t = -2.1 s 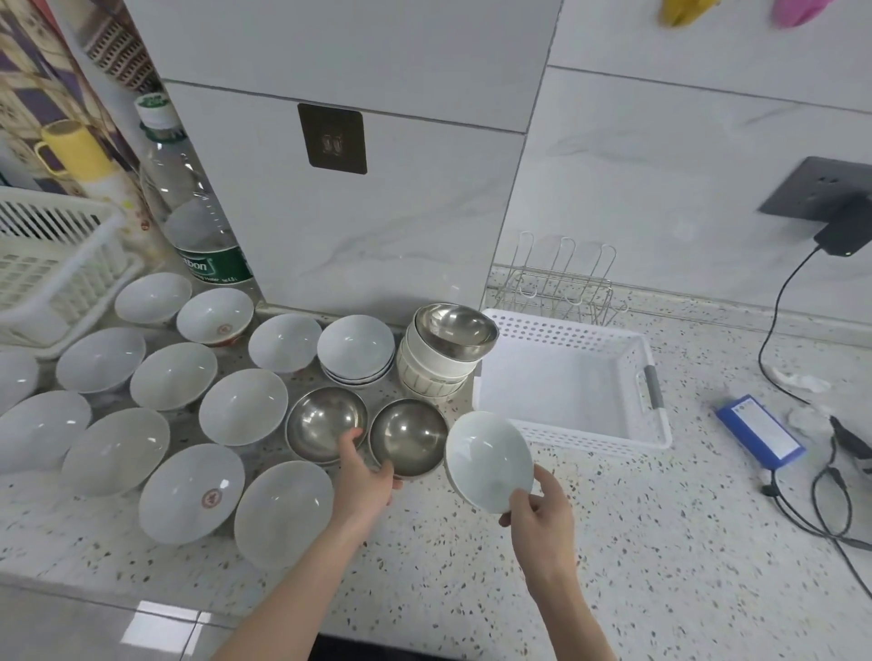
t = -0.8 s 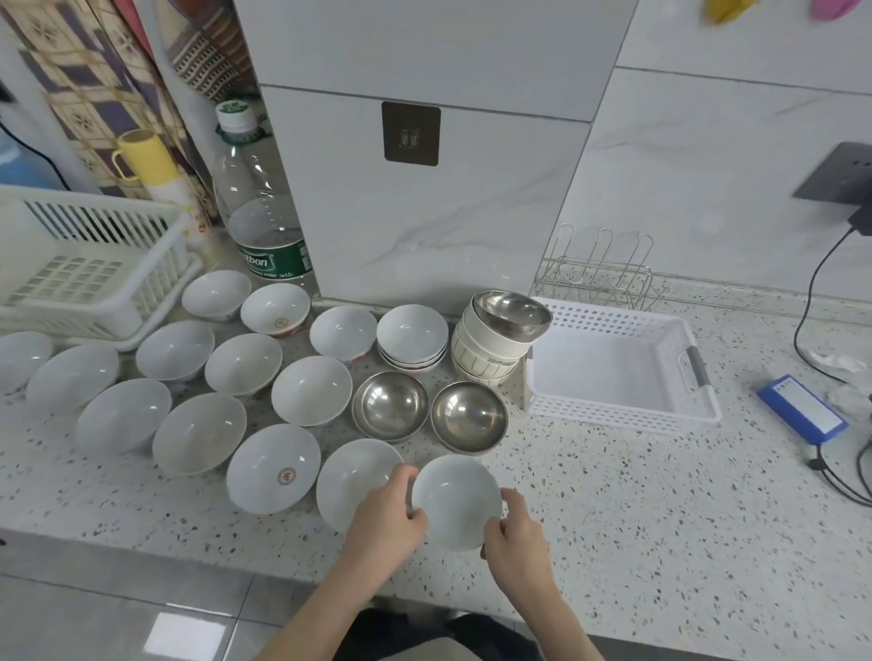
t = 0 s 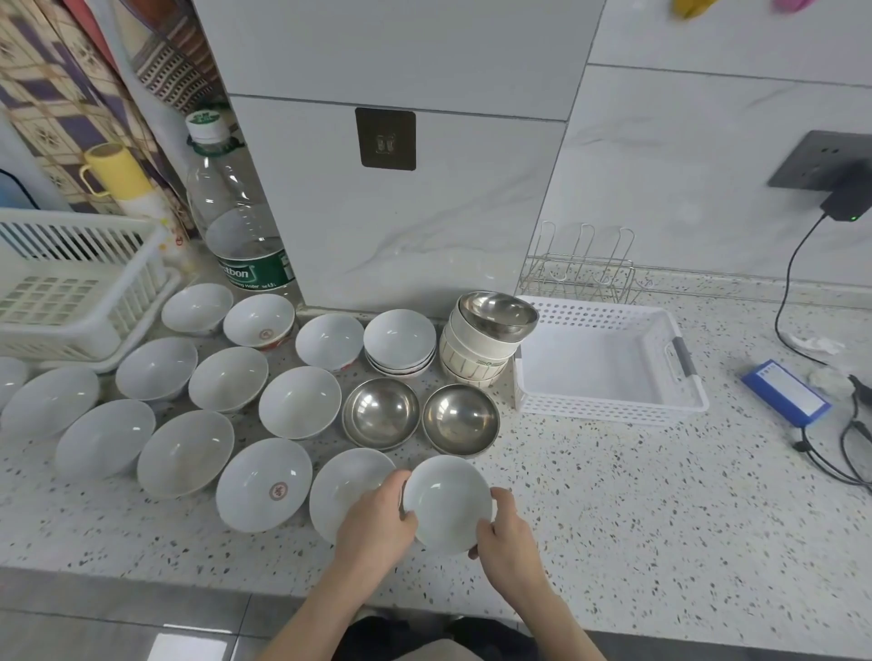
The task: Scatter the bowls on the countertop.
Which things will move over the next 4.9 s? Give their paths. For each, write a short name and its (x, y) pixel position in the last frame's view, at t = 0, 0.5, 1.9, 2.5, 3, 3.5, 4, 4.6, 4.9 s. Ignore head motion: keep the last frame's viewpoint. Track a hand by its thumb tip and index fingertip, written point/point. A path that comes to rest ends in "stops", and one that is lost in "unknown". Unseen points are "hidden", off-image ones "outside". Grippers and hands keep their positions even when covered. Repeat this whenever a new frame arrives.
white bowl with red pattern: (399, 337) (399, 337) (399, 335) (369, 329) (307, 347) (296, 358) (321, 366) (421, 403) (439, 416)
small white ceramic bowl: (399, 365) (399, 365) (399, 365) (399, 365) (399, 365) (395, 339) (424, 359) (555, 440) (552, 442)
left hand: (410, 503)/(413, 465) (406, 505)/(409, 465) (375, 352)/(382, 328) (340, 351)/(343, 321) (286, 377)/(295, 358) (277, 386)/(281, 360) (307, 395)/(307, 365) (413, 439)/(403, 408) (432, 454)/(421, 423)
right hand: (487, 524)/(485, 493) (483, 522)/(476, 490) (446, 425)/(440, 416) (429, 378)/(418, 392) (420, 361)/(425, 371) (426, 355)/(422, 359) (463, 378)/(458, 392) (598, 453)/(596, 470) (593, 455)/(595, 469)

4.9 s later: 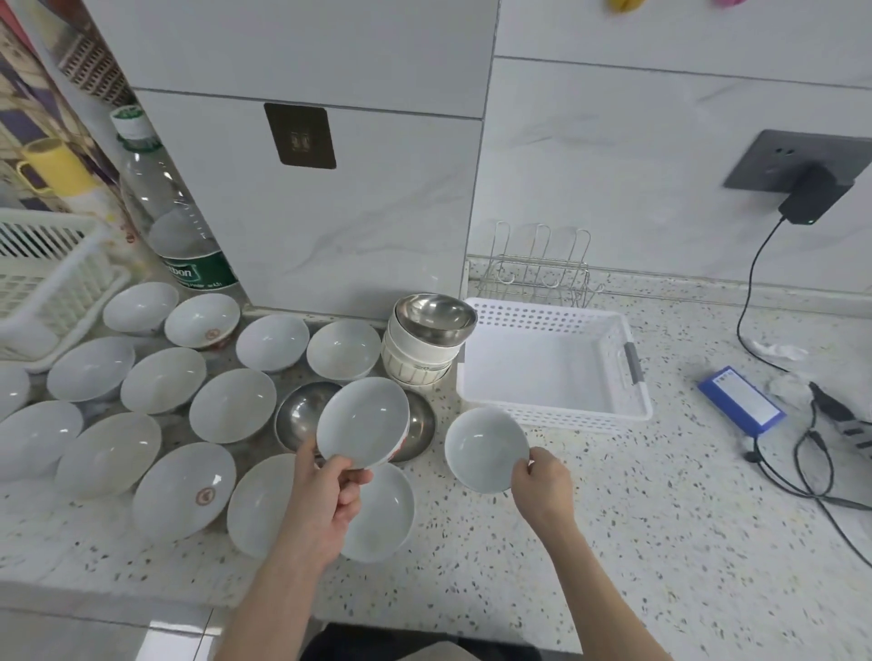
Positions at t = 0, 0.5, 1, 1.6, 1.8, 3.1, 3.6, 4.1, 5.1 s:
white bowl with red pattern: (362, 423) (370, 427) (379, 434) (451, 490) (466, 520) (464, 537) stops
stainless steel bowl: (436, 319) (436, 319) (436, 319) (436, 319) (436, 319) (436, 319) (436, 319) (436, 319) (392, 306)
left hand: (352, 462)/(344, 430) (354, 469)/(349, 431) (354, 472)/(348, 425) (408, 512)/(419, 453) (422, 537)/(439, 479) (468, 599)/(437, 500) (459, 584)/(419, 482) (378, 390)/(380, 373) (360, 318)/(366, 313)
right hand: (529, 464)/(527, 479) (516, 460)/(515, 473) (501, 447)/(506, 450) (513, 483)/(497, 483) (509, 529)/(494, 522) (502, 549)/(490, 537) (522, 502)/(520, 509) (485, 330)/(483, 356) (424, 312)/(421, 308)

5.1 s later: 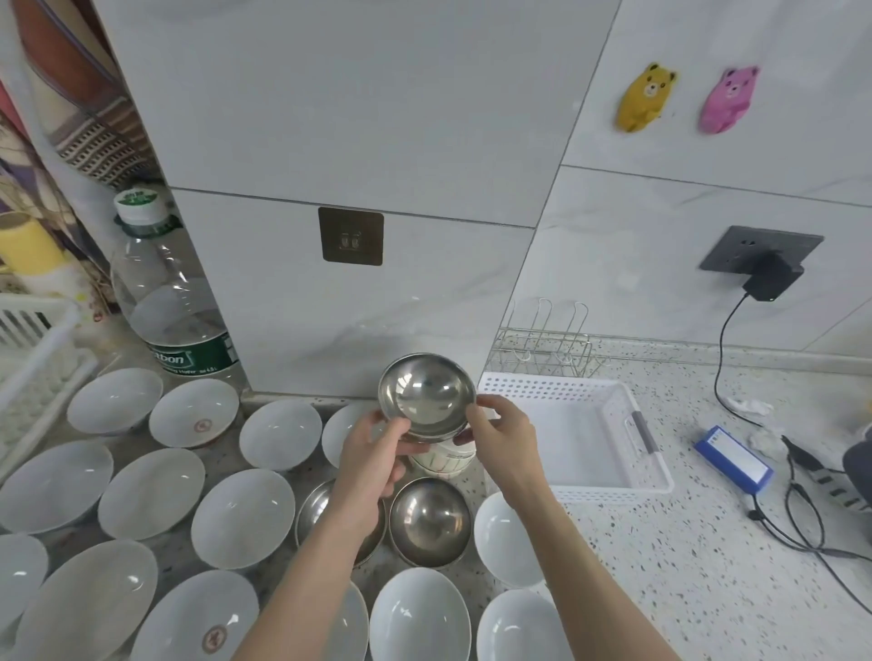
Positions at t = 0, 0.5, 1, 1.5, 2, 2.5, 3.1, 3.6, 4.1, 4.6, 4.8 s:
stainless steel bowl: (426, 395) (372, 411) (367, 425) (417, 456) (507, 510) (518, 544) (517, 539) (574, 567) (631, 626) (618, 641) (613, 646)
cream ceramic bowl: (455, 418) (455, 411) (460, 404) (593, 426) (644, 532) (615, 551) (607, 538) stops
left hand: (406, 416)/(407, 408) (354, 437)/(358, 436) (346, 450)/(350, 454) (398, 484)/(403, 481) (504, 547)/(504, 544) (527, 588)/(525, 580) (521, 579)/(521, 578) (564, 599)/(561, 590) (631, 656)/(606, 619) outside/(546, 602) outside/(546, 599)
right hand: (472, 407)/(465, 400) (480, 422)/(478, 437) (487, 436)/(480, 424) (612, 474)/(603, 449) (675, 564)/(655, 515) (643, 574)/(624, 526) (632, 559)/(619, 515) (664, 542)/(648, 544) (688, 636)/(678, 625) (670, 643)/(666, 634) (662, 644)/(660, 635)

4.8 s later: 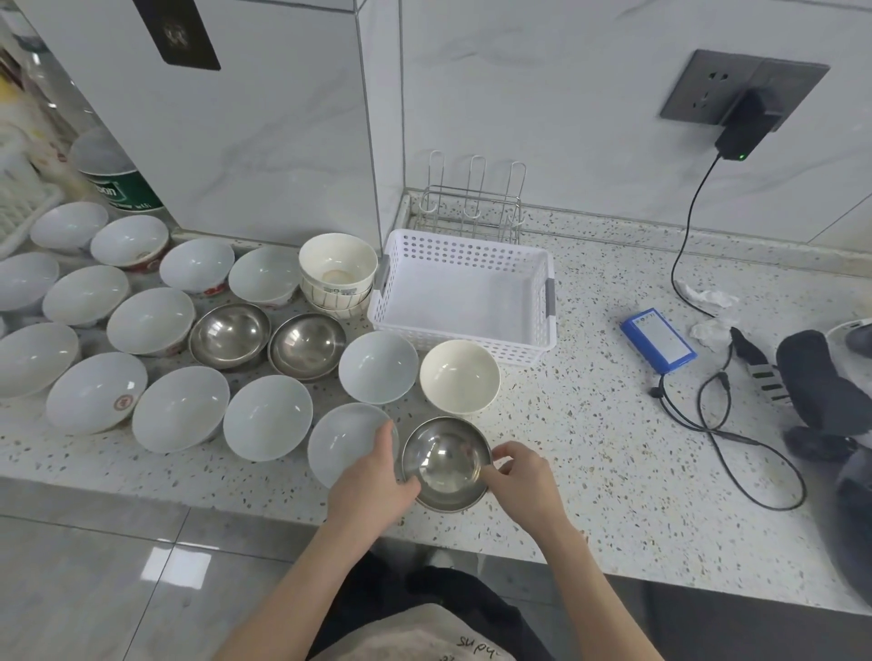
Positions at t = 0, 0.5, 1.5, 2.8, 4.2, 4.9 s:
cream bowl with printed pattern: (338, 266) (338, 266) (338, 266) (326, 250) (242, 281) (343, 324)
pale yellow bowl: hidden hidden hidden (335, 289) (336, 267) (485, 316)
left hand: (414, 470)/(385, 414) (410, 463)/(385, 410) (319, 290)/(310, 296) (283, 262)/(303, 246) (213, 313)/(228, 282) (325, 358)/(328, 329)
right hand: (482, 463)/(486, 458) (483, 466)/(483, 457) (450, 326)/(444, 330) (373, 319)/(364, 324) (353, 297)/(373, 283) (503, 359)/(524, 330)

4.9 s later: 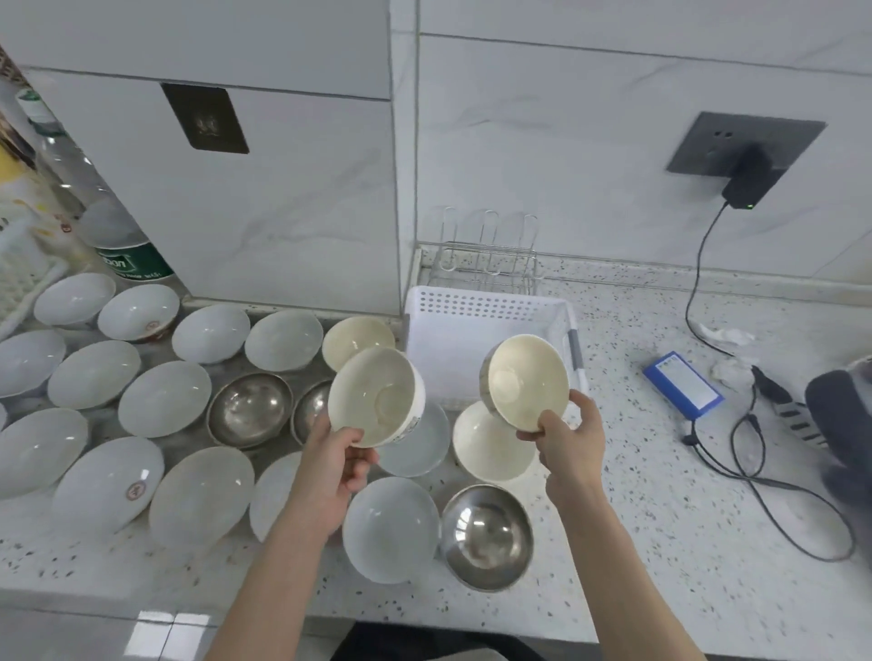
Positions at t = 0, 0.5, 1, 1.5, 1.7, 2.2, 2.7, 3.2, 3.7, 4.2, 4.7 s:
cream bowl with printed pattern: (376, 397) (489, 438) (478, 457) (478, 466) (482, 466) (509, 469) (609, 523) (623, 559) (609, 549) (600, 548) (593, 546)
pale yellow bowl: (526, 383) (637, 444) (605, 458) (582, 454) (578, 449) stops
left hand: (360, 435)/(360, 401) (470, 475)/(470, 448) (463, 495)/(456, 462) (461, 504)/(458, 472) (464, 504)/(459, 471) (489, 509)/(484, 467) (561, 547)/(567, 487) (631, 598)/(590, 518) (620, 608)/(575, 514) (610, 601)/(555, 506) (598, 600)/(520, 495)
right hand: (545, 424)/(561, 390) (657, 483)/(672, 447) (637, 488)/(638, 450) (615, 485)/(611, 448) (613, 485)/(609, 445) (622, 470)/(626, 457) (647, 499)/(628, 496) (649, 553)/(628, 536) (635, 546)/(609, 529) (629, 542)/(602, 526) (623, 539)/(594, 522)

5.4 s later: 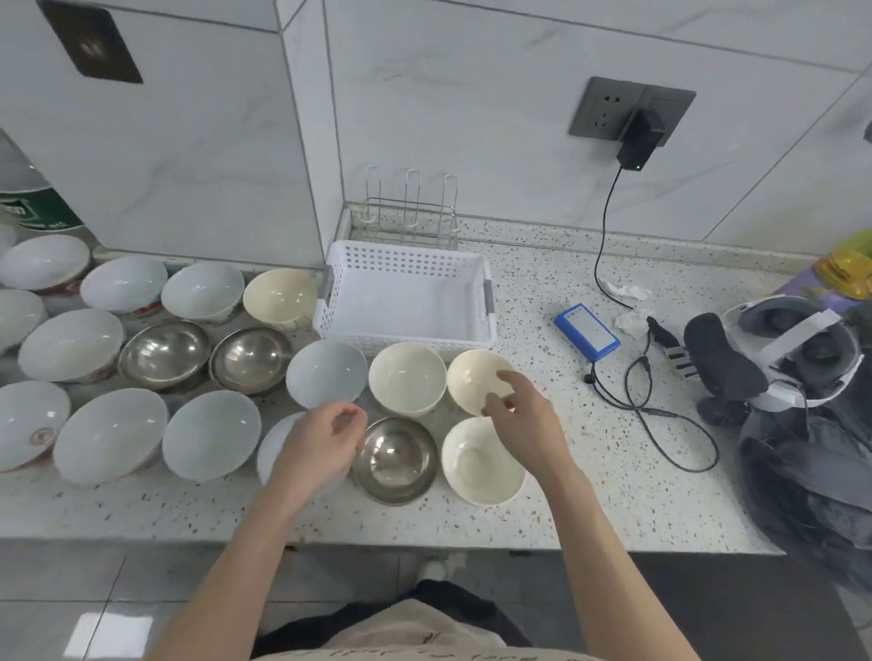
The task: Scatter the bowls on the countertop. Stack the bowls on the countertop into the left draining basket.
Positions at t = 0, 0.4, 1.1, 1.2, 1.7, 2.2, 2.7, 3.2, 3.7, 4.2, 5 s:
left hand: (363, 411)/(368, 417) (37, 471)/(42, 481) outside outside outside outside outside outside outside outside outside
right hand: (490, 394)/(494, 370) (188, 437)/(192, 416) outside outside outside outside outside outside outside outside outside

